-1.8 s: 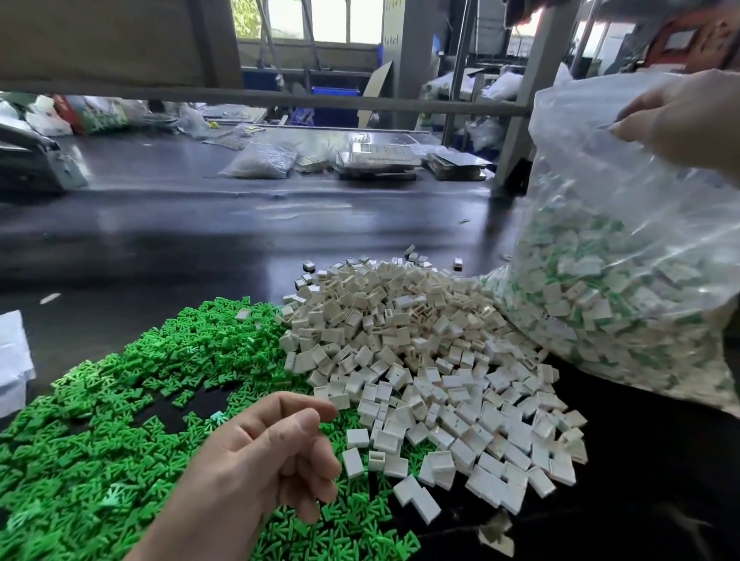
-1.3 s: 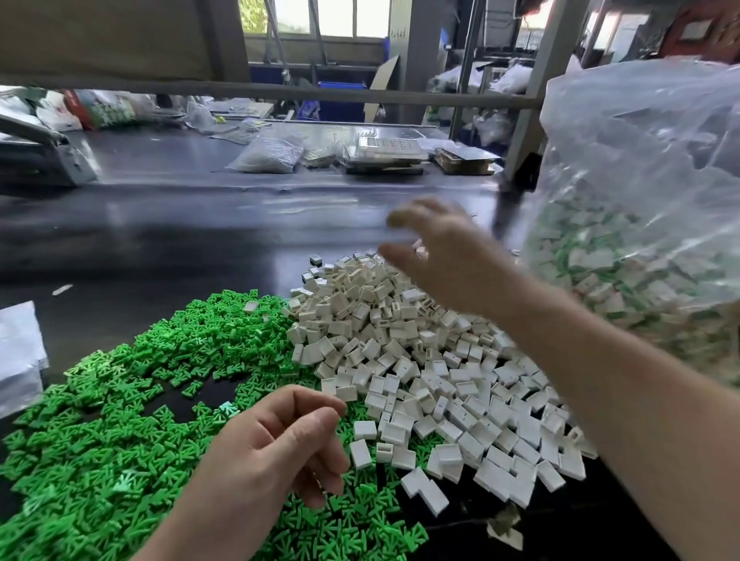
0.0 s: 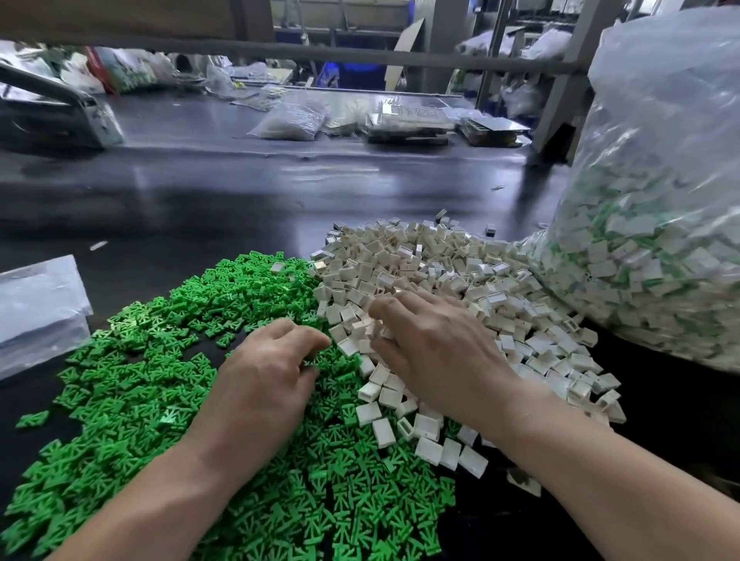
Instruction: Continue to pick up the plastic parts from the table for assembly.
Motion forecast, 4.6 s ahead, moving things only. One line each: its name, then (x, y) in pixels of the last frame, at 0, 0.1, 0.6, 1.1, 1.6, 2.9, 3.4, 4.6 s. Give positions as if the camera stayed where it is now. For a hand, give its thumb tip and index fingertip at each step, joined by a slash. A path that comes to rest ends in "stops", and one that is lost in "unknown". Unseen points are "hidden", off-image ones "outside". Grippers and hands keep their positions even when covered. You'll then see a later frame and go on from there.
small green plastic clip: hidden hidden (332, 353) (332, 336) (344, 334) (355, 356) hidden (351, 355)
small white plastic housing: hidden hidden hidden hidden (374, 332) (362, 356) (356, 364) (360, 356)
left hand: (319, 365)/(332, 340) (321, 362)/(336, 334) (321, 359)/(329, 327) (324, 349)/(330, 332) (347, 347)/(340, 325) (359, 352)/(376, 340) (360, 362)/(373, 353) (340, 359)/(362, 344)
right hand: (372, 342)/(371, 313) (377, 340)/(371, 310) (383, 321)/(370, 301) (392, 309)/(378, 295) (374, 340)/(361, 326) (359, 352)/(362, 377) (352, 363)/(350, 381) (355, 354)/(357, 377)

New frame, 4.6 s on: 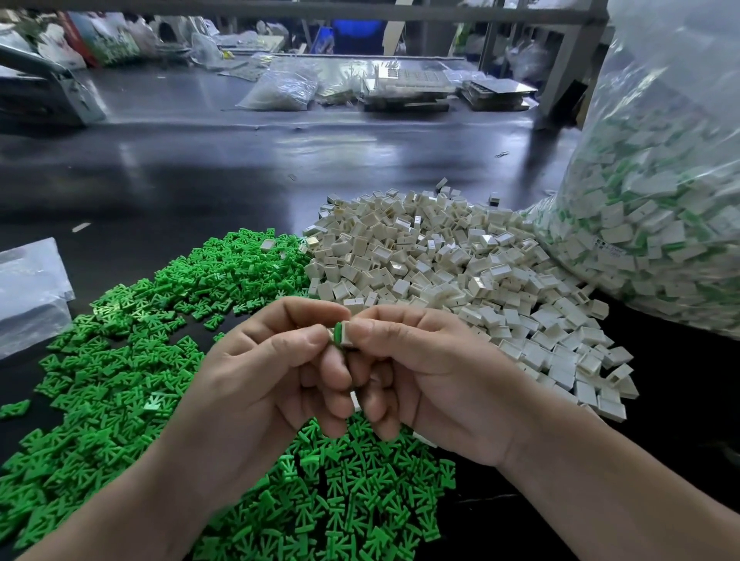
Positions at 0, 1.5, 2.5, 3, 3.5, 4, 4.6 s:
small green plastic clip: (338, 334) hidden hidden (442, 342) (422, 363) hidden hidden
small white plastic housing: (348, 334) hidden hidden (429, 333) (410, 353) hidden hidden
small white plastic housing: hidden (385, 354) (346, 350) (399, 307) (364, 324) (354, 332) (352, 333)
small green plastic clip: hidden hidden hidden hidden (337, 351) (343, 331) (342, 336)
left hand: (325, 338)/(350, 322) (377, 387)/(364, 386) (339, 329)/(345, 371) (349, 423)/(345, 396) (340, 360)/(341, 331) (339, 350)/(340, 331) (344, 348)/(340, 331)
right hand: (342, 332)/(344, 358) (375, 356)/(362, 329) (339, 360)/(330, 347) (389, 308)/(392, 305) (365, 321)/(361, 335) (355, 328)/(363, 356) (355, 327)/(365, 358)

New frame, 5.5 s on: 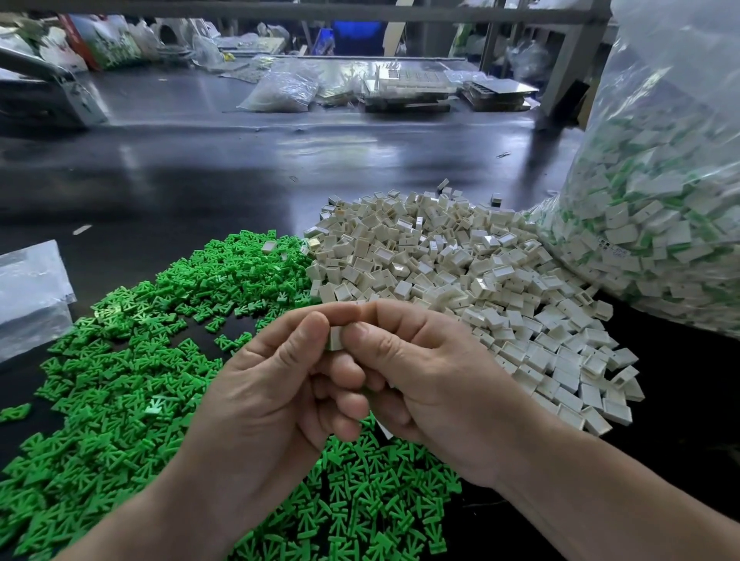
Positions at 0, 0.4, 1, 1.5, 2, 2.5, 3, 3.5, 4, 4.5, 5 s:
small green plastic clip: hidden hidden (401, 386) (461, 368) hidden hidden hidden hidden hidden hidden hidden
small white plastic housing: hidden hidden (395, 374) (451, 355) hidden hidden hidden hidden hidden hidden hidden
small white plastic housing: (336, 338) (337, 341) (345, 328) (435, 327) (428, 336) (422, 345) (417, 345) hidden hidden hidden hidden
small green plastic clip: (328, 339) (330, 334) (334, 327) (433, 339) (427, 347) (422, 355) (418, 354) (408, 358) hidden hidden hidden
small white plastic housing: hidden hidden hidden hidden (353, 351) (387, 326) (381, 326) (368, 321) (351, 337) (351, 338) (342, 343)
left hand: (329, 335)/(364, 314) (336, 344)/(357, 320) (332, 328)/(358, 304) (406, 452)/(391, 401) (362, 358)/(362, 339) (359, 384)/(340, 365) (356, 470)/(346, 421) (323, 358)/(338, 342) (316, 336)/(331, 334) (334, 331)/(379, 315) (335, 338)/(365, 319)
right hand: (346, 333)/(329, 352) (337, 333)/(321, 354) (353, 324)/(362, 361) (395, 295)/(406, 304) (352, 328)/(356, 349) (377, 303)/(396, 328) (376, 302)/(380, 325) (368, 320)/(364, 327) (351, 332)/(357, 349) (358, 335)/(332, 345) (348, 335)/(331, 355)

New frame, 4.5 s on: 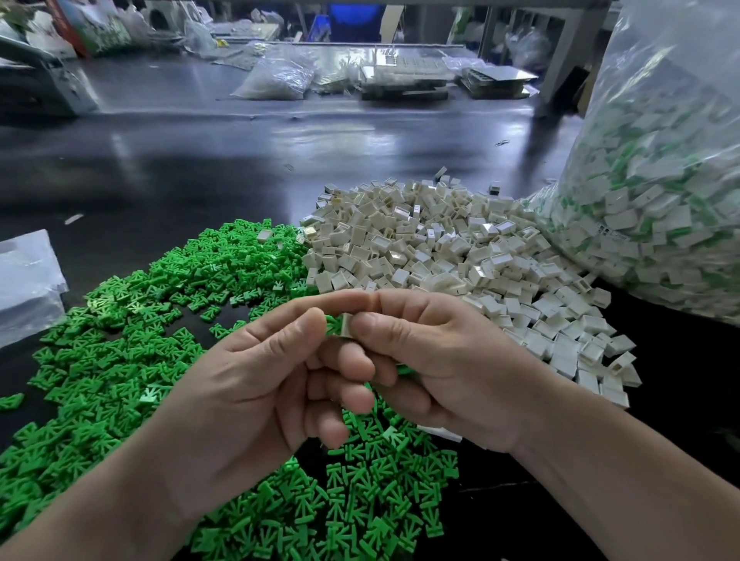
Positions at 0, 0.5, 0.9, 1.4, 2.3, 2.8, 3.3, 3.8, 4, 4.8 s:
small green plastic clip: hidden hidden hidden hidden hidden (439, 384) (432, 382) (431, 371) hidden hidden
small white plastic housing: hidden hidden hidden hidden hidden (427, 376) (419, 372) (419, 364) (449, 342) hidden
small white plastic housing: (347, 325) (339, 330) (342, 324) (346, 317) (379, 337) (398, 349) hidden hidden hidden hidden
small green plastic clip: (334, 325) (332, 330) (334, 324) (336, 317) (375, 346) (398, 362) hidden hidden hidden hidden
small white plastic housing: hidden hidden hidden hidden (334, 316) (364, 345) (359, 332) (368, 323) (400, 295) (357, 322)
left hand: (329, 316)/(375, 302) (331, 323)/(362, 305) (341, 338)/(356, 313) (325, 323)/(337, 305) (350, 325)/(347, 307) (365, 361)/(365, 347) (360, 353)/(367, 300) (367, 365)/(346, 294) (337, 362)/(315, 315) (317, 324)/(326, 300)
right hand: (354, 321)/(328, 333) (344, 321)/(327, 342) (343, 320)/(339, 346) (350, 313)/(353, 340) (346, 309)/(344, 327) (361, 336)/(353, 347) (352, 346)/(343, 336) (359, 328)/(360, 328) (389, 301)/(395, 298) (353, 323)/(336, 323)

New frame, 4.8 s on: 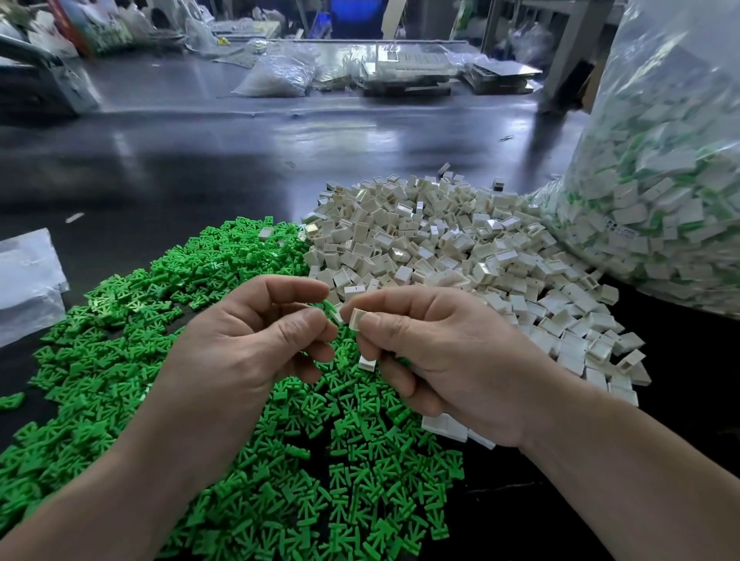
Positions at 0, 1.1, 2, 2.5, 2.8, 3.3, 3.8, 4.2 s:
small white plastic housing: (360, 319) (344, 322) (351, 318) (350, 334) (342, 331) (343, 325) (345, 319) (354, 326)
small green plastic clip: (324, 309) (330, 314) (342, 317) (340, 333) (337, 331) (338, 325) (338, 319) hidden
left hand: (318, 321)/(327, 297) (314, 316)/(321, 317) (338, 321)/(339, 323) (338, 329)/(371, 308) (337, 327)/(364, 306) (341, 334)/(360, 315) (335, 321)/(362, 298) (338, 335)/(341, 318)
right hand: (356, 320)/(338, 320) (345, 322)/(348, 344) (351, 312)/(351, 334) (358, 329)/(353, 346) (346, 327)/(331, 348) (347, 327)/(336, 345) (353, 315)/(327, 346) (351, 325)/(355, 347)

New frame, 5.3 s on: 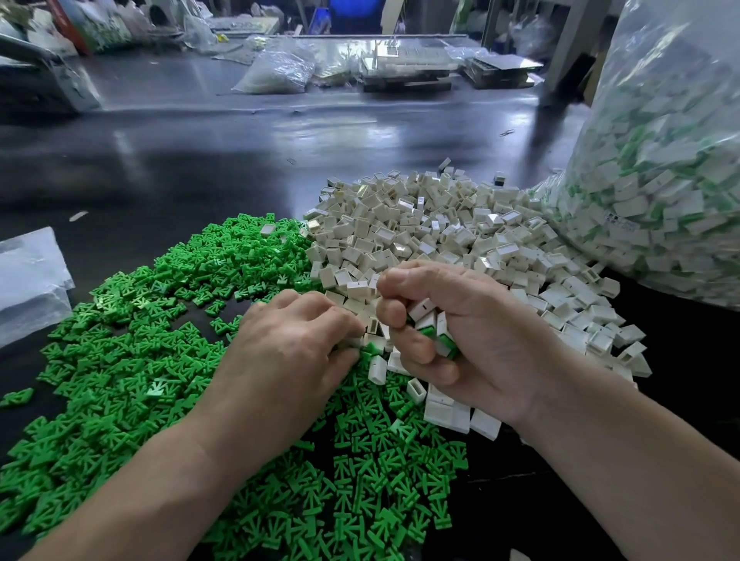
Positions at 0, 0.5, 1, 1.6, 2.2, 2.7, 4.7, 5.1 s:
small white plastic housing: (350, 341) (354, 302) (347, 305) (368, 295) (355, 302) (348, 311) (357, 314) (374, 311)
small green plastic clip: hidden hidden (344, 312) (334, 296) (339, 300) (339, 312) (350, 316) (361, 312)
left hand: (358, 351)/(358, 335) (357, 324)/(361, 299) (359, 326)/(352, 297) (334, 303)/(329, 290) (335, 306)/(331, 298) (327, 313)/(339, 322) (349, 316)/(361, 306) (342, 318)/(345, 298)
right hand: (382, 284)/(384, 295) (358, 308)/(340, 315) (355, 302)/(351, 321) (376, 288)/(363, 309) (354, 305)/(352, 311) (348, 311)/(352, 338) (360, 308)/(353, 326) (372, 312)/(372, 324)

